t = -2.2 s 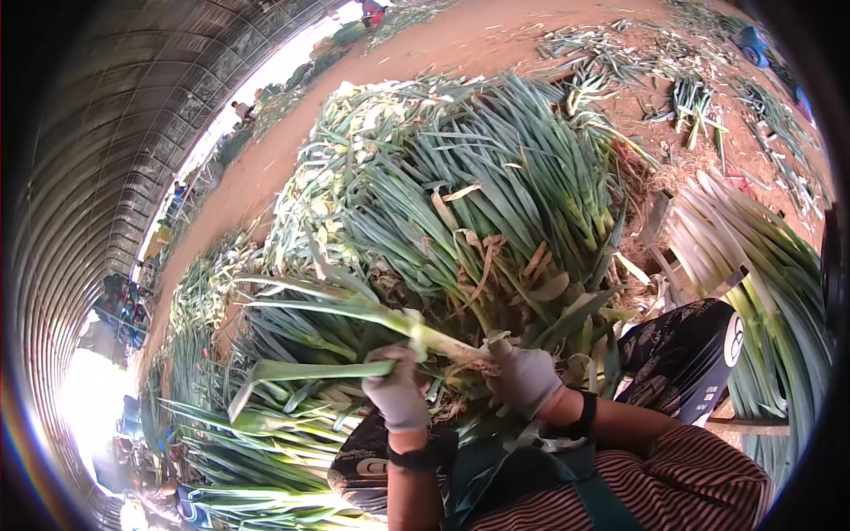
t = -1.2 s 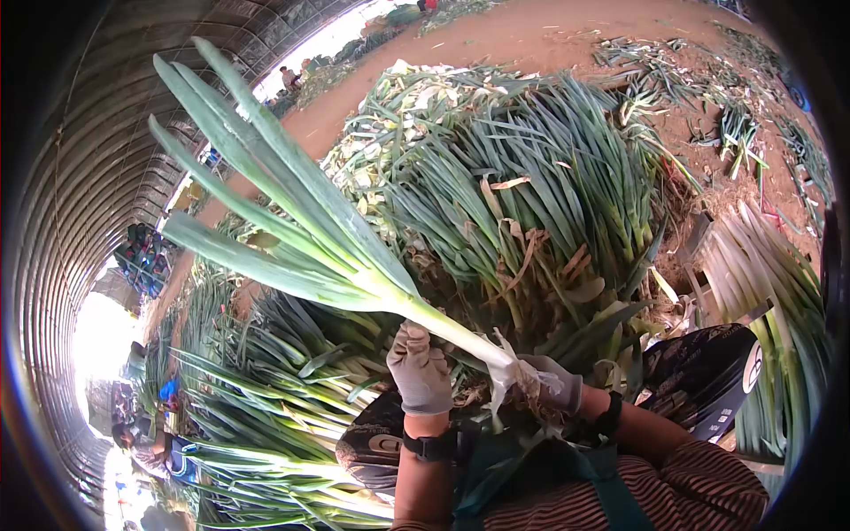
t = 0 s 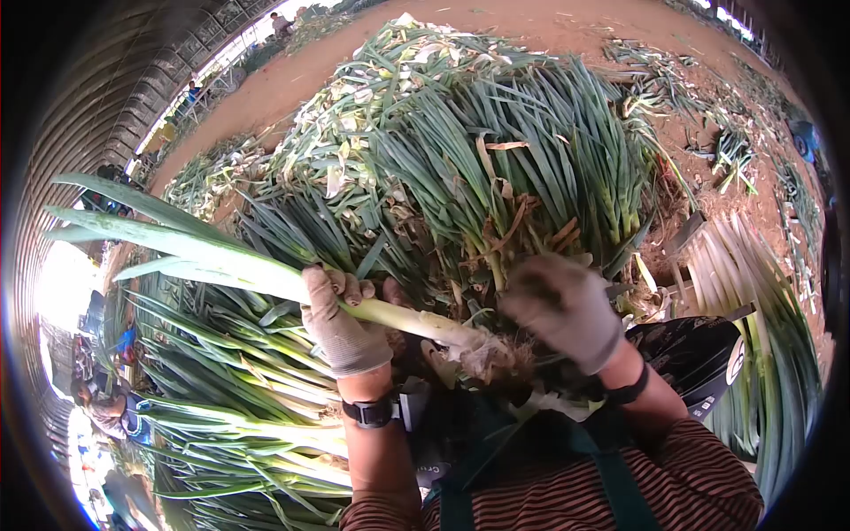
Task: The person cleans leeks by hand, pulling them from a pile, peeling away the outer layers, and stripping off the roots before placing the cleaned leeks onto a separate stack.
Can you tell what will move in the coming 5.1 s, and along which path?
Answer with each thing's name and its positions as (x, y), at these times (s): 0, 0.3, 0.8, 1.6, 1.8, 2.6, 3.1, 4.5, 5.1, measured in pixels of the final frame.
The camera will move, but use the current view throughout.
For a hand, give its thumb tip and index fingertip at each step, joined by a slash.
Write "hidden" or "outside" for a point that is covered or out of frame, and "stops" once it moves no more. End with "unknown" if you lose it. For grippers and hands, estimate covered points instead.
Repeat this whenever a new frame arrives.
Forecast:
leek with rust-streaked green leaves: (292, 284) (287, 300) (293, 309) (357, 315) (357, 327) (363, 329) (279, 378) (295, 402) (293, 394)
left hand: (312, 269)/(324, 276) (306, 281)/(321, 294) (308, 292)/(327, 310) (328, 291)/(333, 295) (329, 297)/(334, 294) (338, 290)/(337, 300) (277, 365)/(269, 337) (286, 403)/(267, 367) (282, 382)/(266, 367)
right hand: (507, 311)/(518, 288) (444, 327)/(439, 304) (456, 326)/(458, 318) (483, 342)/(458, 322) (449, 363)/(434, 362) (597, 439)/(578, 421) (518, 396)/(514, 361) (515, 285)/(509, 296) (425, 366)/(429, 352)

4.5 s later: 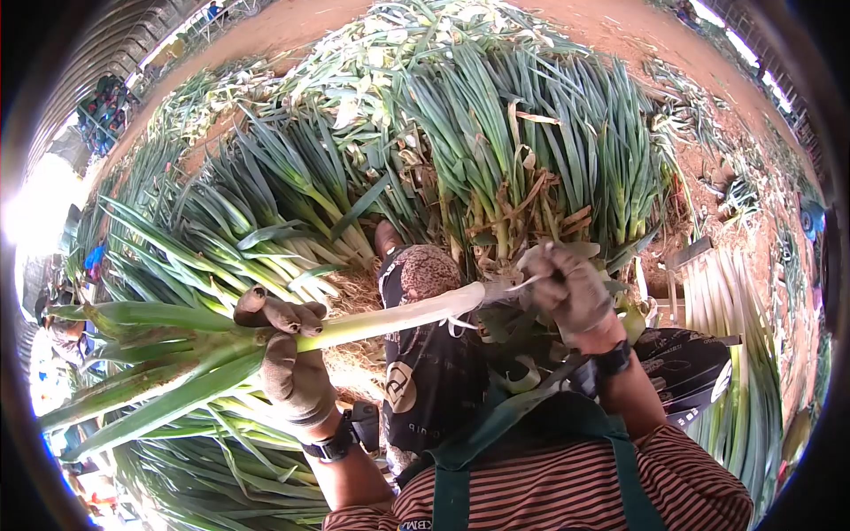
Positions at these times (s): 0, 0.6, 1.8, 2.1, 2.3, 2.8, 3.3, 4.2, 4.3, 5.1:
leek with rust-streaked green leaves: (286, 342) (282, 331) (272, 305) (280, 313) (282, 318) (300, 347) (298, 352) (278, 374) (272, 379) (258, 363)
left hand: (280, 343)/(257, 291) (275, 313)/(252, 291) (284, 292)/(250, 282) (278, 299)/(268, 287) (279, 308)/(269, 291) (286, 342)/(284, 329) (287, 348)/(278, 331) (295, 372)/(272, 353) (297, 372)/(274, 351) (308, 367)/(286, 336)
right hand: (553, 250)/(544, 260) (443, 318)/(452, 303) (462, 328)/(467, 324) (536, 337)/(536, 318) (491, 306)/(495, 278) (481, 304)/(485, 288) (475, 312)/(479, 302) (478, 325)/(479, 317) (475, 325)/(476, 317) (470, 342)/(477, 329)

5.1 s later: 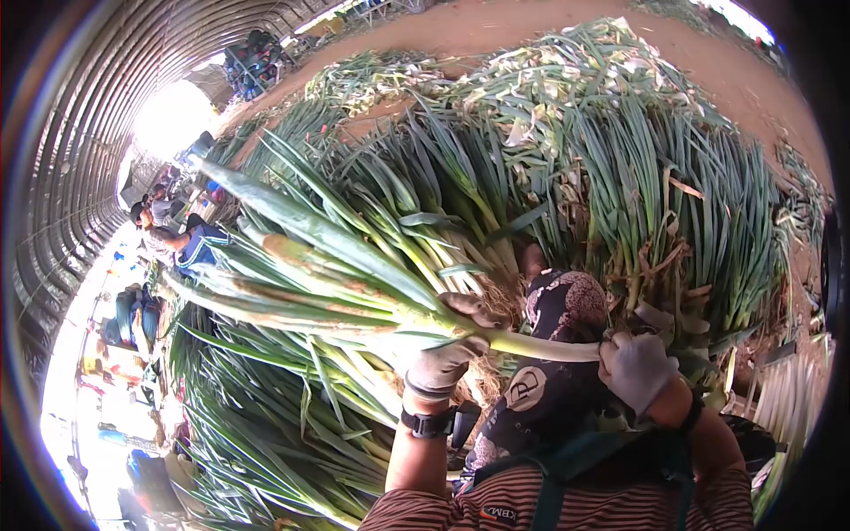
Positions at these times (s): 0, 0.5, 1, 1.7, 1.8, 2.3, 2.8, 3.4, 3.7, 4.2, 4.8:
leek with rust-streaked green leaves: (425, 323) (461, 275) (469, 250) (590, 207) (609, 217) (624, 273) (616, 263) (584, 280) (579, 280) (539, 261) (549, 359)
left hand: (484, 338)/(470, 308) (471, 308)/(502, 289) (466, 301)/(512, 283) (611, 295)/(618, 284) (619, 322)/(628, 311) (624, 359)/(629, 335) (601, 343)/(604, 335) (582, 357)/(578, 355) (579, 347)/(583, 345) (553, 333)/(551, 330) (526, 420)/(523, 417)
right hand: (603, 365)/(612, 356) (612, 358)/(619, 352) (594, 398)/(612, 357) (701, 357)/(723, 313) (742, 310)/(752, 259) (696, 252)/(700, 231) (726, 252)/(707, 259) (668, 275)/(680, 252) (643, 295)/(658, 280) (659, 330)/(670, 298) (740, 224)/(741, 215)

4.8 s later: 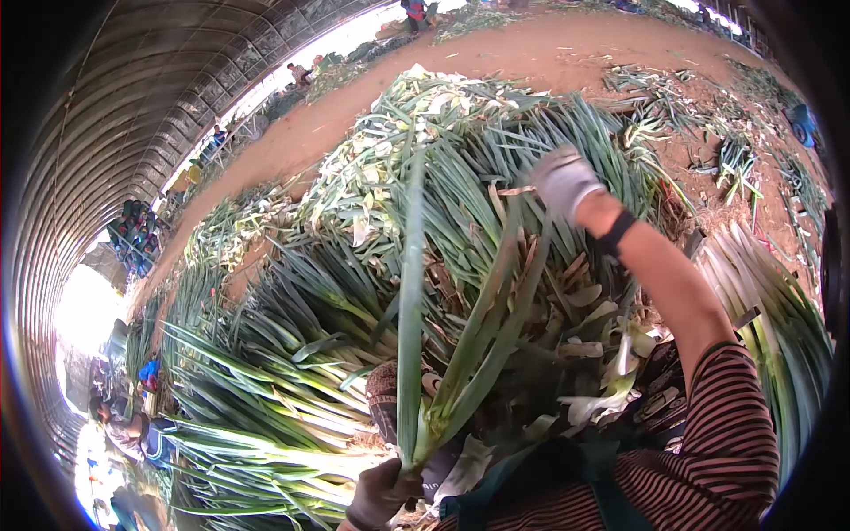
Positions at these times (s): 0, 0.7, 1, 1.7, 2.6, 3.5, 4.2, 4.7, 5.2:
leek with rust-streaked green leaves: (433, 418) (250, 426) (277, 417) hidden hidden hidden hidden hidden hidden
leek with long white stalk and bushy roots: hidden hidden hidden (460, 239) (453, 251) (406, 237) (407, 281) (401, 287) (395, 298)
left hand: (419, 475)/(420, 473) (255, 432)/(266, 428) (226, 397)/(229, 389) (395, 268)/(397, 263) (387, 279)/(391, 276) (441, 299)/(453, 309) (422, 331)/(411, 319) (394, 330)/(404, 310) (364, 324)/(382, 314)
right hand: (539, 206)/(538, 197) (542, 349)/(542, 336) (537, 347)/(541, 331) (503, 333)/(507, 334) (488, 323)/(505, 322) (531, 353)/(538, 354) (488, 358)/(494, 304) (500, 311)/(499, 322) (577, 384)/(573, 334)

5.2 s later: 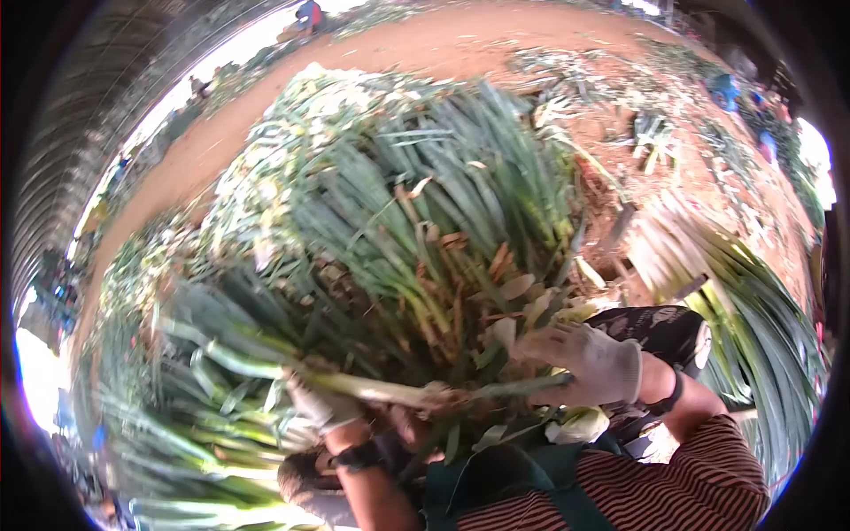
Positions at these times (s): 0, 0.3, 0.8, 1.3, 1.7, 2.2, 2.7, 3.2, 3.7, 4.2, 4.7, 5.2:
leek with long white stalk and bushy roots: (299, 376) (282, 356) (281, 359) (271, 385) (209, 419) (219, 422) (234, 384) (219, 400) (228, 391) (249, 347) (259, 358) (228, 353)
left hand: (280, 373)/(297, 356) (292, 355)/(307, 325) (446, 377)/(454, 371) (405, 384)/(407, 374) (263, 395)/(283, 367) (291, 378)/(298, 367) (428, 411)/(420, 404) (277, 375)/(288, 352) (300, 376)/(303, 374) (397, 404)/(394, 410) (345, 417)/(376, 412) (236, 310)/(244, 319)
right hand: (540, 404)/(523, 349) (439, 426)/(442, 394) (472, 386)/(475, 360) (475, 377)/(471, 363) (468, 436)/(458, 444) (446, 441)/(445, 429) (437, 397)/(446, 389) (449, 415)/(451, 399) (455, 418)/(455, 403) (455, 396)/(454, 373) (454, 394)/(446, 360) (404, 390)/(400, 382)

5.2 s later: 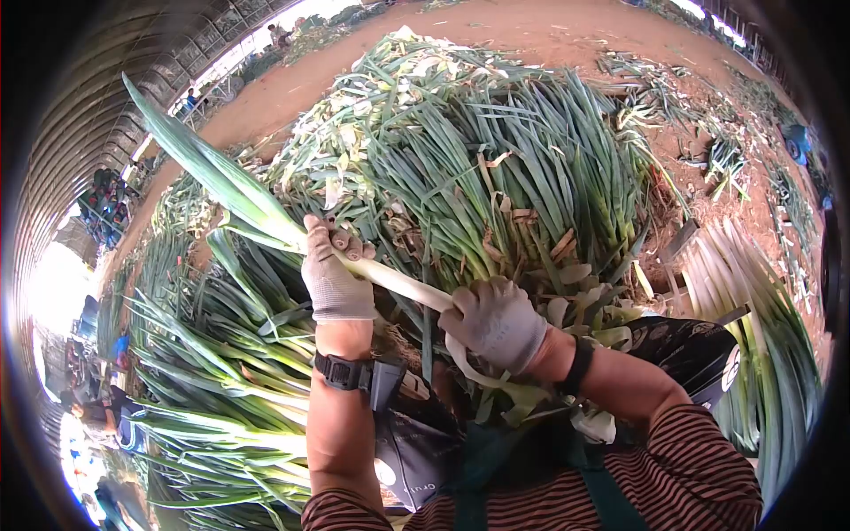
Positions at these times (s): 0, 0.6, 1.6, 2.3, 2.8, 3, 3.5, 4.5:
leek with long white stalk and bushy roots: (312, 247) (367, 254) (359, 251) (345, 259) (328, 279) (340, 266) (311, 281) (348, 411)
left hand: (320, 219)/(326, 229) (342, 220)/(356, 231) (321, 221)/(339, 226) (299, 228)/(318, 234) (278, 251)/(298, 255) (287, 246)/(307, 249) (288, 276)/(300, 268) (360, 408)/(344, 406)
right hand: (463, 330)/(462, 321) (554, 388)/(549, 379) (522, 375)/(523, 359) (454, 341)/(458, 353) (537, 348)/(532, 315) (505, 319)/(494, 304) (522, 305)/(540, 294) (424, 329)/(429, 306)

